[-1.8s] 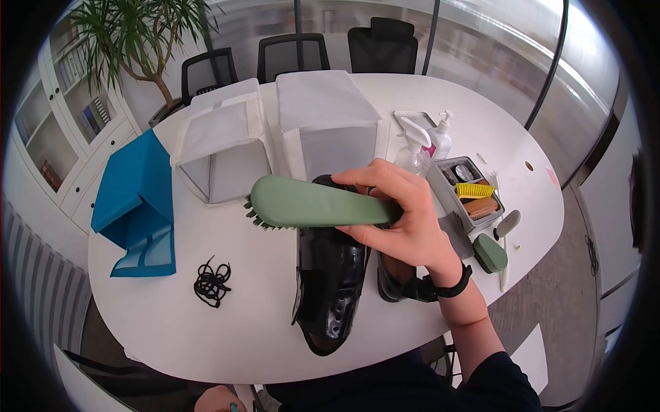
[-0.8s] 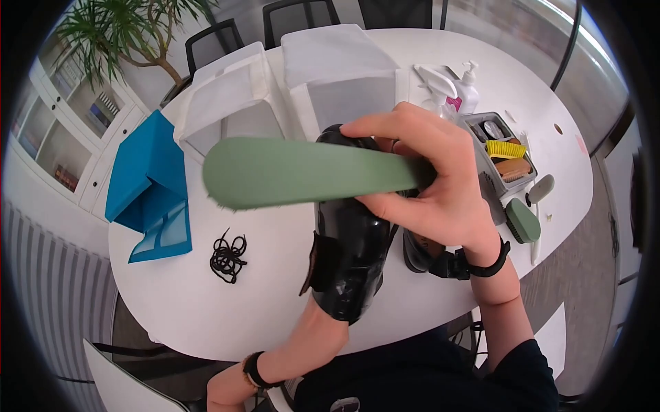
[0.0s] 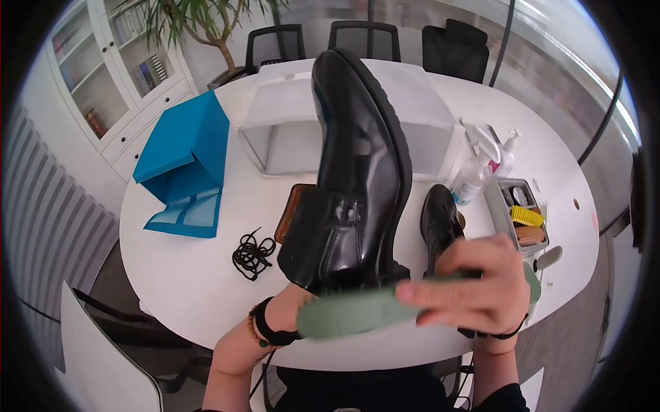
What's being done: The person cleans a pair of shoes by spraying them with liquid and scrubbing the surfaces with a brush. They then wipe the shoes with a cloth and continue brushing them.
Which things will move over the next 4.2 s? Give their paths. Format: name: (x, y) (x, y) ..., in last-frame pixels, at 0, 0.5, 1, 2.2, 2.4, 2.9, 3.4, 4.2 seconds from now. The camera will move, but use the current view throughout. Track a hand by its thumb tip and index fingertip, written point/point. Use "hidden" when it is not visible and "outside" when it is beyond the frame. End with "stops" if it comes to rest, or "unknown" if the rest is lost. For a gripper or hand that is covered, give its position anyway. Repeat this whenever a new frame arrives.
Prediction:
green long-handled shoe brush: (384, 307) (384, 320) (386, 321) (369, 361) (372, 354) (400, 338) (391, 354) (411, 161)
right hand: (422, 330)/(403, 285) (414, 336)/(412, 301) (430, 323)/(430, 273) (411, 361)/(394, 350) (412, 354)/(398, 332) (433, 337)/(431, 318) (428, 343)/(426, 322) (413, 200)/(411, 170)

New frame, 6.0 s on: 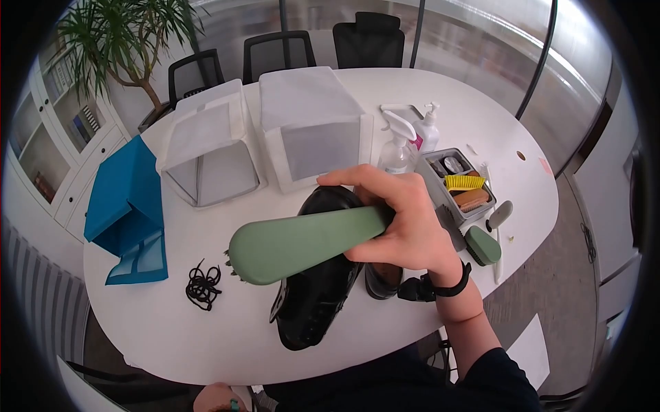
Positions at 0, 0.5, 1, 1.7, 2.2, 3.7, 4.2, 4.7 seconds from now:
green long-handled shoe brush: hidden hidden (315, 242) (319, 234) (317, 257) hidden hidden (324, 260)
black leather lace-up shoe: hidden hidden (315, 282) (322, 277) (330, 289) hidden hidden (316, 226)

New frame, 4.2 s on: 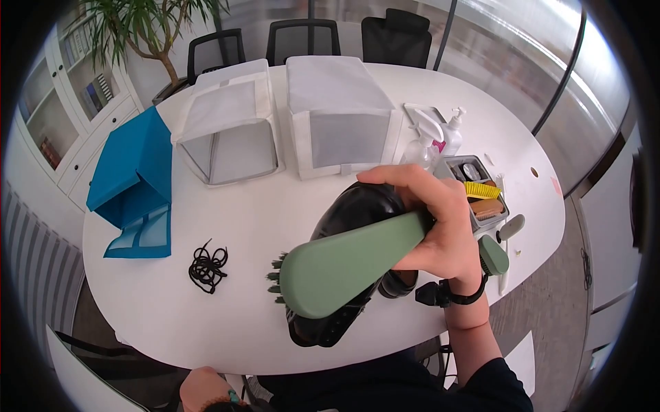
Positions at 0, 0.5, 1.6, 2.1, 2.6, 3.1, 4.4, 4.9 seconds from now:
green long-handled shoe brush: hidden (356, 253) (392, 258) (346, 260) (350, 264) (353, 267) (274, 266) (298, 210)
black leather lace-up shoe: hidden (351, 216) (327, 247) (353, 223) (350, 227) (346, 231) (257, 223) (251, 240)

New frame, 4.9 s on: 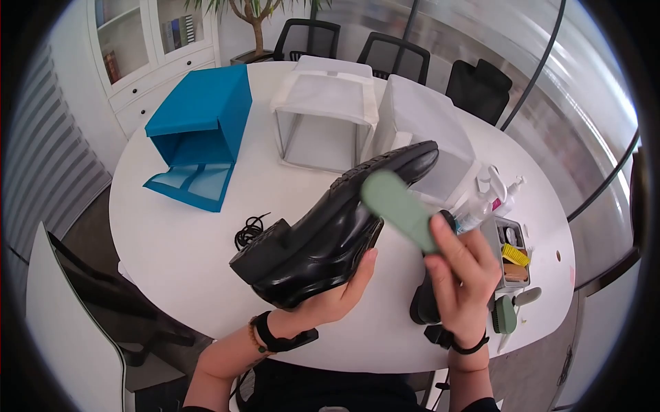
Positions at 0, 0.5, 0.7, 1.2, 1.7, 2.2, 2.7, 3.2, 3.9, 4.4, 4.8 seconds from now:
green long-handled shoe brush: (412, 219) (309, 334) (361, 270) (322, 330) (397, 247) (338, 312) (385, 245) (425, 215) (436, 207) (443, 205) (392, 277)
black leather lace-up shoe: (330, 229) (321, 243) (321, 230) (311, 231) (307, 228) (326, 222) (319, 218) (347, 217) (366, 206) (368, 206) (355, 214)
left hand: (360, 269)/(364, 244) (349, 262)/(356, 233) (350, 274)/(357, 254) (337, 270)/(346, 249) (335, 271)/(340, 251) (345, 286)/(347, 259) (352, 275)/(349, 252) (367, 267)/(370, 244) (336, 249)/(349, 210) (343, 258)/(354, 212) (361, 290)/(370, 259)
right hand: (414, 272)/(413, 233) (359, 338)/(332, 323) (379, 307)/(367, 279) (366, 336)/(351, 310) (399, 305)/(411, 261) (380, 322)/(376, 293) (415, 284)/(425, 243) (426, 266)/(440, 225) (450, 246)/(455, 207) (448, 249)/(454, 209) (421, 297)/(413, 262)

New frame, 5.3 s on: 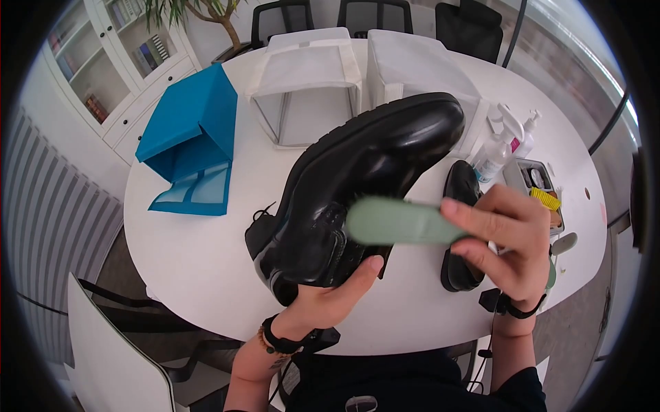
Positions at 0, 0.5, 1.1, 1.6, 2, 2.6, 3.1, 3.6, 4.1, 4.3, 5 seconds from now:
green long-handled shoe brush: (423, 224) (422, 283) (431, 291) (439, 283) (448, 281) (450, 285) (444, 291) (433, 288) (438, 285) stops
black leather lace-up shoe: (345, 188) (355, 205) (370, 222) (370, 221) (371, 228) (379, 227) (385, 226) (373, 219) stops
left hand: (375, 260)/(372, 229) (354, 278)/(371, 263) (349, 295)/(370, 276) (346, 290)/(365, 263) (352, 286)/(366, 269) (344, 302)/(353, 289) (305, 343)/(310, 335) (317, 326)/(324, 317) (331, 310)/(339, 302) (340, 304)/(346, 296) (343, 298)/(337, 300)
right hand: (454, 248)/(446, 201) (449, 299)/(443, 260) (460, 279)/(456, 270) (472, 279)/(467, 264) (478, 281)/(474, 264) (478, 286)/(480, 258) (476, 290)/(474, 250) (467, 297)/(462, 252) (467, 298)/(465, 247) stops

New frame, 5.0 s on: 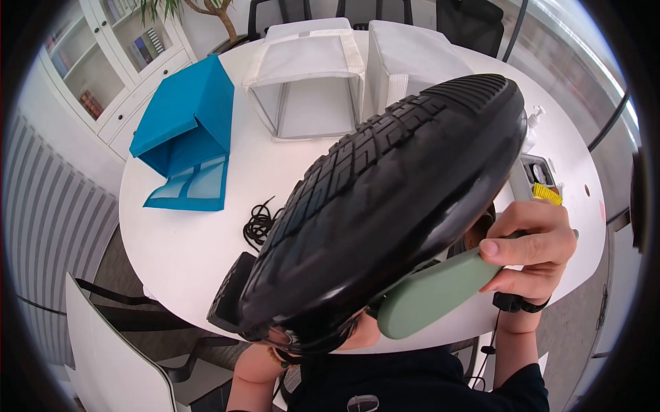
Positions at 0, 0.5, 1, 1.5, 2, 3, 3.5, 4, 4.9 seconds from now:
green long-handled shoe brush: (451, 282) (453, 279) (451, 286) (445, 285) (448, 283) (443, 279) (441, 179) (458, 149) (573, 177)
black leather lace-up shoe: (376, 211) (375, 210) (377, 211) (374, 210) (371, 208) (364, 207) (341, 172) (360, 171) (467, 203)
left hand: (348, 297)/(342, 299) (358, 301)/(340, 307) (349, 303)/(341, 299) (343, 306)/(341, 292) (338, 307)/(339, 283) (340, 283)/(347, 263) (349, 261)/(327, 184) (333, 254)/(344, 190) (349, 318)/(402, 257)
right hand: (481, 298)/(482, 245) (482, 296)/(485, 240) (483, 299)/(484, 246) (477, 300)/(476, 246) (478, 299)/(477, 243) (474, 300)/(471, 241) (461, 225)/(463, 167) (471, 197)/(469, 147) (472, 305)/(477, 185)

